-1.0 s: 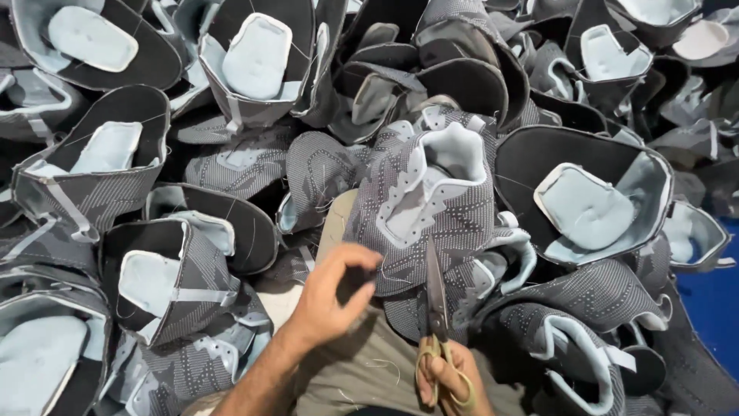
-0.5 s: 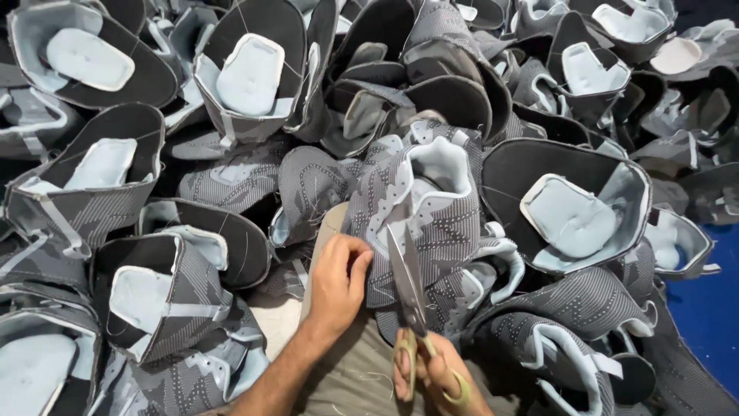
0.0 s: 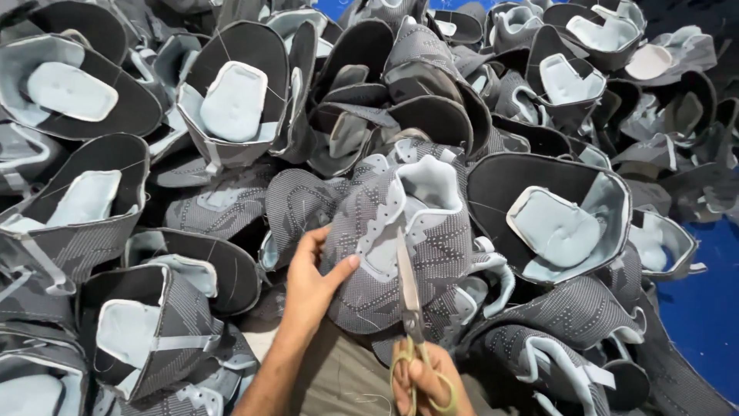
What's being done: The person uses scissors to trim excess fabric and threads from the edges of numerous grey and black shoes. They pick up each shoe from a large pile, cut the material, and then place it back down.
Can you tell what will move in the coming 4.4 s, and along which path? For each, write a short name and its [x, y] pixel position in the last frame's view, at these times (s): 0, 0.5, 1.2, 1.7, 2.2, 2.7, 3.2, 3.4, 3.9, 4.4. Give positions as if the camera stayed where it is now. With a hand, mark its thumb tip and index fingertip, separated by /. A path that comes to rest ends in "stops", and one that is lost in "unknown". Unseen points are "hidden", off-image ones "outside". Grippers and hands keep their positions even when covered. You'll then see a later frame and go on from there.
scissors with yellowish handles: [413, 324] [417, 291] [454, 334] [408, 330] [454, 392] [430, 363] [437, 368] [433, 367] [409, 336] [432, 359]
grey and black shoe upper: [400, 243] [363, 248] [413, 232] [411, 233] [406, 229] [405, 227] [401, 226] [403, 225] [397, 233] [396, 209]
left hand: [357, 260]/[338, 230] [333, 290]/[314, 262] [410, 303]/[408, 278] [373, 264]/[369, 243] [433, 282]/[430, 263] [414, 274]/[412, 272] [394, 301]/[391, 295] [385, 304]/[384, 297] [350, 248]/[327, 227] [351, 296]/[378, 275]
right hand: [415, 365]/[406, 380] [436, 339]/[406, 346] [442, 366]/[435, 376] [393, 365]/[400, 373] [454, 405]/[439, 407] outside/[416, 395] [430, 412]/outside [437, 413]/outside [401, 385]/[404, 385] [407, 410]/[418, 401]

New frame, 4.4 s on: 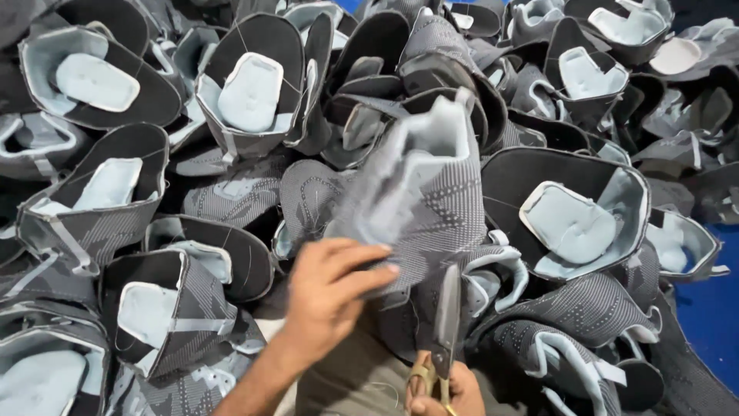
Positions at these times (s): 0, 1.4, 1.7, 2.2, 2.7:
scissors with yellowish handles: [441, 354] [446, 366] [456, 360] [450, 344] [433, 373]
grey and black shoe upper: [410, 202] [392, 216] [434, 223] [422, 229] [411, 220]
left hand: [360, 289]/[389, 269] [377, 282]/[367, 260] [439, 279]/[434, 245] [341, 257]/[367, 254] [382, 301]/[377, 242]
right hand: [414, 403]/[425, 394] [413, 404]/[428, 399] [422, 398]/[435, 393] [426, 378]/[428, 380] outside

